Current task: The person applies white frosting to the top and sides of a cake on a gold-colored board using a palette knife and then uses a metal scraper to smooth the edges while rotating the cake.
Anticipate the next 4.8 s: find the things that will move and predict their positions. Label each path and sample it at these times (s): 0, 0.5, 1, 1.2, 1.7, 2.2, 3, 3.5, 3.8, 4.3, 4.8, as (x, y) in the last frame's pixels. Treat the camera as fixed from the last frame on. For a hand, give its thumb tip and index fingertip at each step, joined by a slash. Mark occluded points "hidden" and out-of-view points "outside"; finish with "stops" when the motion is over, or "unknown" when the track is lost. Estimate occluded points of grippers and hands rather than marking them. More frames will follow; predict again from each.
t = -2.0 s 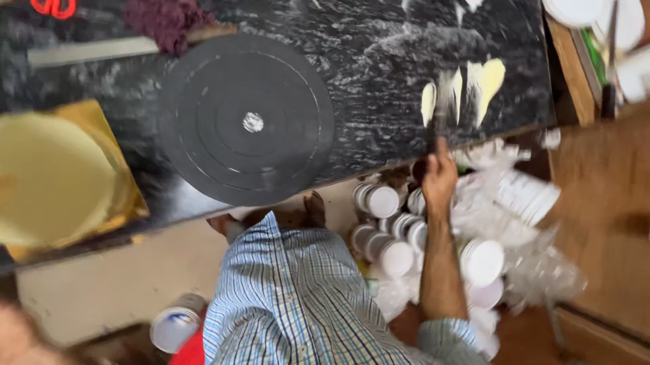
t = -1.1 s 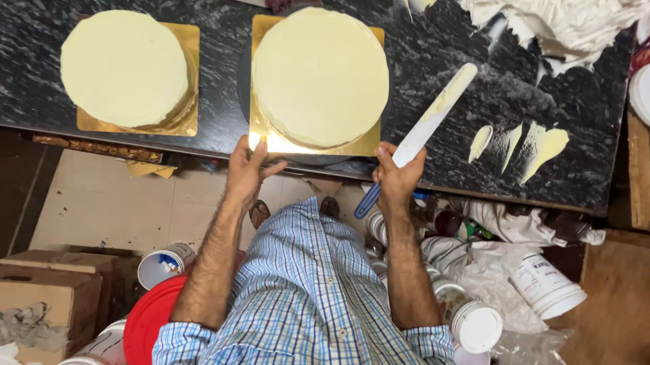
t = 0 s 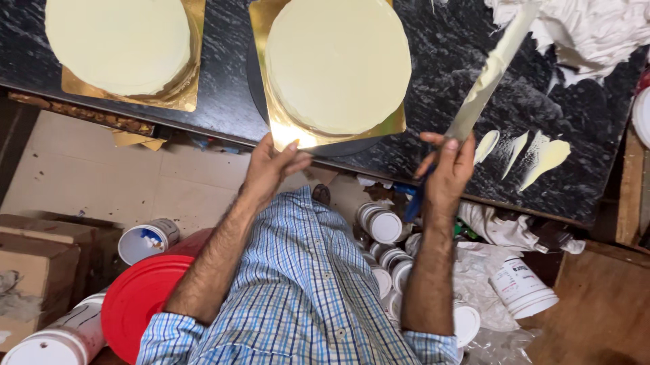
large frosted cake on gold board: (335, 66) (343, 64) (344, 64) (342, 66) (350, 72) (346, 73) (354, 64) (347, 73) (356, 69) stops
dark round cake turntable: (340, 148) (300, 137) (347, 146) (292, 131) (296, 129) (289, 129) (331, 142) (332, 152) (298, 128) (354, 145) (353, 145)
blue-handled palette knife: (472, 109) (429, 98) (363, 117) (413, 94) (406, 123) (421, 108) (384, 115) (434, 105) (412, 112) (382, 115) (380, 119)
left hand: (291, 143)/(290, 130) (272, 137)/(262, 99) (311, 183)/(316, 147) (289, 165)/(287, 127) (294, 175)/(300, 143) (228, 61)/(243, 61) (287, 152)/(289, 115) (226, 64)/(252, 66) (253, 28)/(269, 39) (322, 186)/(329, 161) (325, 196)/(332, 154)
right hand: (446, 139)/(456, 122) (429, 137)/(437, 112) (380, 152)/(381, 124) (411, 140)/(417, 115) (398, 155)/(403, 127) (418, 150)/(427, 123) (388, 159)/(393, 131) (425, 147)/(438, 122) (416, 154)/(422, 128) (389, 163)/(392, 134) (385, 167)/(390, 138)

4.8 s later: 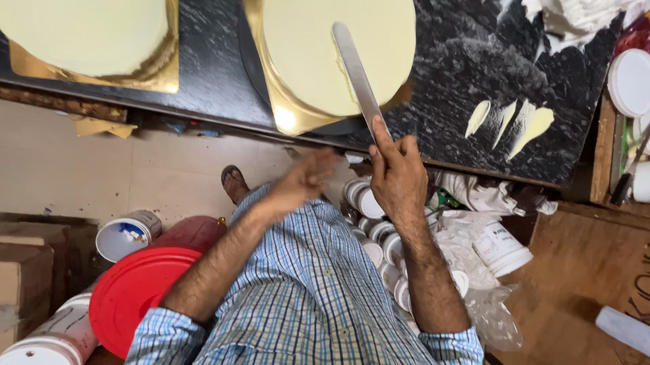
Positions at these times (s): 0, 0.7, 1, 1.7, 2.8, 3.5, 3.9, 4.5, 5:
large frosted cake on gold board: (337, 49) (340, 32) (340, 57) (268, 29) (315, 50) (326, 48) (304, 46) (270, 59) (243, 69)
dark round cake turntable: (337, 128) (253, 26) (299, 131) (371, 125) (429, 58) stops
blue-handled palette knife: (368, 101) (293, 123) (480, 103) (455, 135) (499, 136) stops
left hand: (312, 183)/(316, 139) (296, 162)/(300, 123) (264, 132)/(264, 107) (223, 106)/(234, 95) (280, 137)/(279, 115) (290, 143)/(289, 116) (264, 138)/(263, 111) unknown
right hand: (373, 150)/(376, 120) (323, 166)/(320, 134) (454, 162)/(442, 153) (430, 172)/(443, 162) (369, 132)/(381, 128) (362, 197)/(378, 162) (470, 219)/(481, 210) (613, 212)/(606, 218) (600, 220)/(602, 222)

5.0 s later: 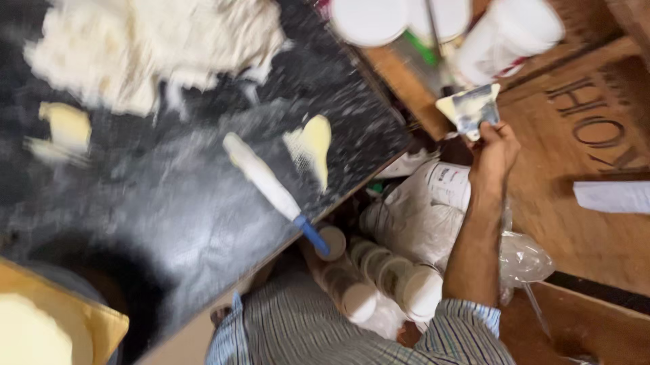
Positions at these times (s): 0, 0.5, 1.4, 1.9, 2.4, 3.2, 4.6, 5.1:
large frosted cake on gold board: (43, 326) (30, 287) (49, 277) (51, 282) (59, 263) (52, 270) (73, 270) (71, 275)
dark round cake turntable: (66, 282) outside outside outside outside (106, 352) (130, 339) outside
rectangular metal scraper: (474, 107) (202, 235) (230, 195) (248, 191) (269, 186) (184, 250) (139, 282) (145, 275)
white triangular icing comb: (457, 109) (122, 327) (106, 353) stops
left hand: (87, 335)/(69, 323) outside outside outside outside/(15, 351) outside/(71, 346) outside/(115, 341) outside/(154, 334)
right hand: (482, 125)/(485, 127) (218, 238)/(217, 227) (248, 194)/(249, 188) (285, 156)/(279, 144) (266, 181)/(267, 181) (203, 253)/(193, 245) (167, 286)/(144, 291) (170, 281)/(151, 282)

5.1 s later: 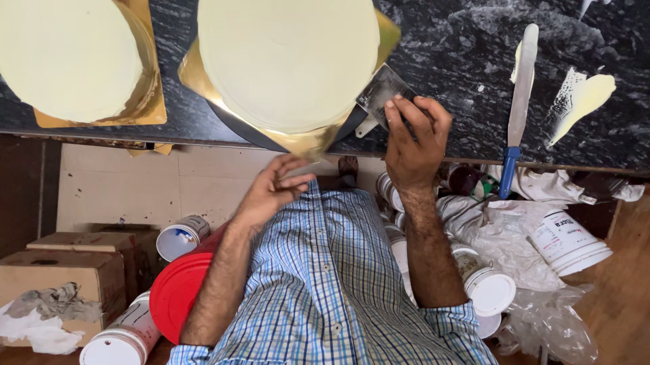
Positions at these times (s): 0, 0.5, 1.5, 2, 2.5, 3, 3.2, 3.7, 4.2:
dark round cake turntable: (249, 134) (285, 146) (268, 145) (317, 144) (263, 147) (323, 145) (269, 146) (320, 140) (256, 140)
rectangular metal scraper: (384, 94) (387, 91) (393, 94) (397, 93) (406, 95) (404, 98) (402, 99) (403, 100) (401, 106)
left hand: (292, 197)/(298, 154) (283, 193)/(277, 145) (251, 169)/(230, 126) (262, 178)/(245, 135) (259, 178)/(243, 136) (269, 186)/(255, 139) (266, 181)/(244, 133) (269, 179)/(262, 134) (283, 185)/(273, 141)
right hand: (391, 116)/(386, 103) (388, 117)/(384, 104) (384, 116)/(383, 102) (383, 116)/(381, 103) (382, 121)/(380, 104) (380, 124)/(378, 107) stops

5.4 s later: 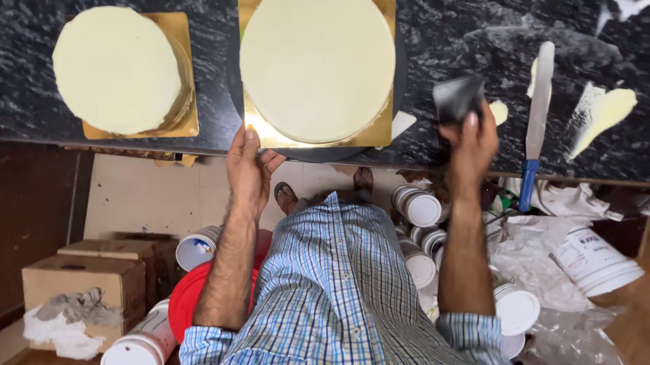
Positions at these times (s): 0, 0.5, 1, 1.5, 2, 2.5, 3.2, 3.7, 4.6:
large frosted cake on gold board: (317, 69) (321, 56) (301, 57) (261, 74) (244, 78) (237, 76) (234, 81) stops
dark round cake turntable: (317, 154) (326, 144) (288, 146) (340, 122) (313, 143) (299, 151) (246, 167) (255, 164) (266, 168)
rectangular metal scraper: (458, 99) (418, 69) stops
white triangular icing comb: (401, 124) (411, 105) (406, 110) (456, 63) (376, 74) (367, 85) (374, 95) (377, 95) (380, 103)
left hand: (249, 134)/(258, 120) (261, 130)/(259, 114) (217, 106)/(226, 95) (254, 187)/(232, 155) (211, 179)/(195, 140) (274, 208)/(272, 166) (253, 199)/(241, 166) (284, 213)/(283, 166) (300, 220)/(297, 175)
right hand: (467, 117)/(470, 104) (382, 117)/(416, 106) (392, 132)/(418, 120) (449, 108)/(439, 101) (361, 117)/(365, 100) (345, 130)/(354, 110) (350, 139)/(358, 121) (349, 142)/(357, 123) (345, 149)/(355, 130)

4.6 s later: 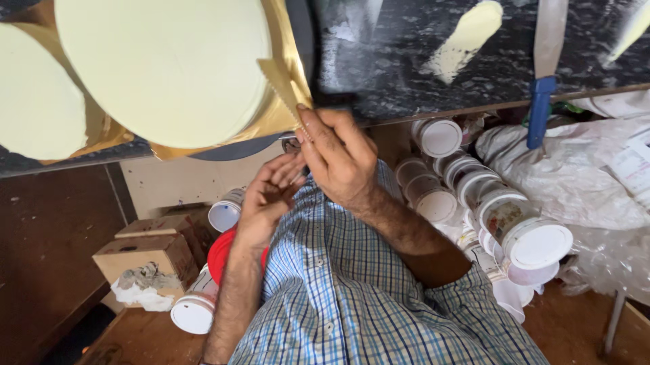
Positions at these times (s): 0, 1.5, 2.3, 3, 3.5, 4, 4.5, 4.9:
large frosted cake on gold board: (168, 56) (229, 20) (231, 33) (226, 37) (222, 31) (200, 34) (203, 49) (186, 51)
dark round cake turntable: (234, 151) (279, 133) (266, 137) (204, 132) (302, 108) (257, 141) (233, 152) (234, 151)
rectangular metal scraper: (357, 18) (383, 35) (352, 58) (339, 73) (449, 9) (365, 26) (302, 62) (291, 80)
white triangular icing comb: (282, 86) outside outside outside outside outside hidden hidden
left hand: (282, 204)/(272, 152) (187, 133)/(182, 117) (168, 126)/(191, 115) (281, 199)/(282, 143) (205, 169)/(189, 121) (216, 175)/(204, 155) (197, 175)/(176, 158) (238, 194)/(229, 163)
right hand: (301, 128)/(304, 103) (372, 31)/(394, 17) (356, 47)/(364, 53) (348, 65)/(354, 71) (456, 16)/outside (378, 65)/(377, 63) (312, 92)/(319, 81) (302, 108)/(306, 91)

